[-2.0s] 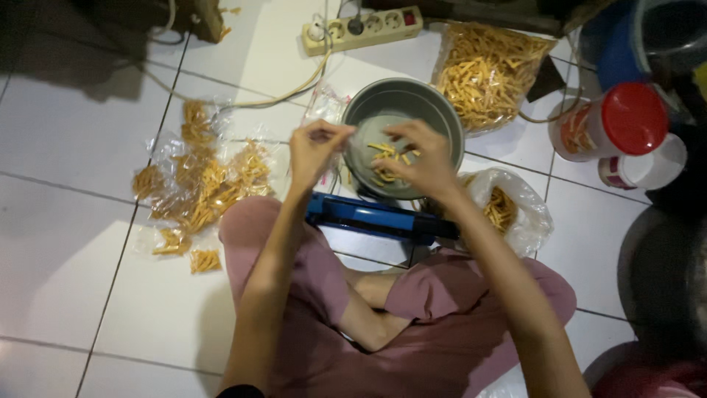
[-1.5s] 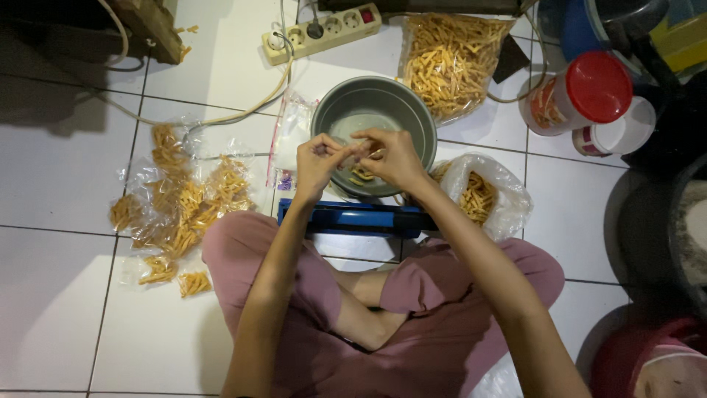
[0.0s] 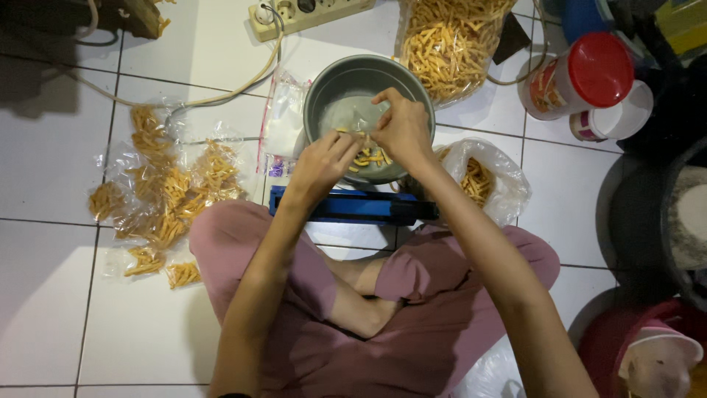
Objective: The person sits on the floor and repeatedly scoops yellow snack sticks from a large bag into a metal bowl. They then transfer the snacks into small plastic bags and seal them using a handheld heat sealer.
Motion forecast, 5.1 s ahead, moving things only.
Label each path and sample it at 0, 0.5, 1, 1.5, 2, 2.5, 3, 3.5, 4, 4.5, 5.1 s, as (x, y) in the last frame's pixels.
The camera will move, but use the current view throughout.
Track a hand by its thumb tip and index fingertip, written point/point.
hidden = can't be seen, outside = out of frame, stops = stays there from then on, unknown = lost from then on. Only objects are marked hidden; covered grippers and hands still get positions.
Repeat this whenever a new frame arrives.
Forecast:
bunch of yellow snack sticks: (369, 157) (369, 157) (387, 119) (365, 138) (364, 154) (376, 125) (364, 135) (367, 150) (367, 150) (367, 150) (378, 144)
right hand: (378, 134)/(373, 107) (376, 143)/(378, 124) (389, 129)/(390, 112) (370, 144)/(365, 145) (375, 165)/(378, 147) (383, 126)/(387, 116) (365, 146)/(358, 129) (371, 146)/(378, 133) (387, 132)/(387, 124) (377, 110)/(366, 108) (375, 150)/(379, 140)

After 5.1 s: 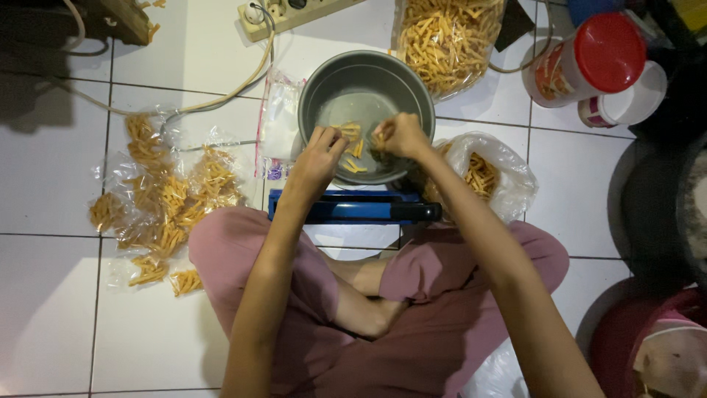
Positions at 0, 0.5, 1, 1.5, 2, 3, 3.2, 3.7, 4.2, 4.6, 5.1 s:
small clear plastic bag: (349, 133) (346, 132) (341, 125) (341, 125) (341, 128) (339, 131) (341, 130) (340, 130) (336, 123) (331, 121) (340, 128)
bunch of yellow snack sticks: (377, 142) (352, 133) (345, 128) (346, 129) (352, 130) (376, 108) (361, 124) (353, 135) (336, 127) (346, 152) (372, 126)
left hand: (345, 147)/(347, 145) (350, 151)/(353, 149) (339, 139)/(341, 137) (340, 141)/(340, 139) (351, 146)/(351, 146) (345, 144)/(343, 143) (346, 145)/(346, 143) (348, 146)/(347, 148) (334, 136)/(335, 135) (332, 133)/(332, 130) (342, 141)/(342, 139)
right hand: (374, 148)/(377, 137) (354, 138)/(354, 118) (374, 113)/(364, 100) (376, 143)/(374, 140) (355, 133)/(351, 125) (388, 124)/(390, 107) (384, 122)/(378, 117) (365, 139)/(350, 131) (367, 111)/(349, 93) (358, 157)/(351, 152) (379, 133)/(378, 125)

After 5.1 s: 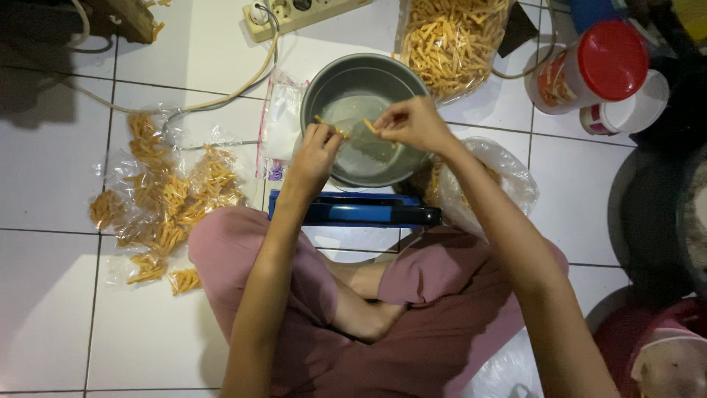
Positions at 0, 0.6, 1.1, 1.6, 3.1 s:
small clear plastic bag: (340, 129) (344, 133) (346, 133) (347, 136) (353, 154)
bunch of yellow snack sticks: (372, 128) (354, 137) (351, 137) (348, 137) (353, 156)
left hand: (342, 143)/(342, 140) (349, 150)/(354, 149) (354, 147)/(354, 145) (366, 144)/(355, 129) (367, 154)/(373, 145)
right hand: (379, 136)/(379, 128) (364, 138)/(356, 135) (368, 150)/(367, 139) (352, 148)/(358, 143) (381, 169)/(362, 147)

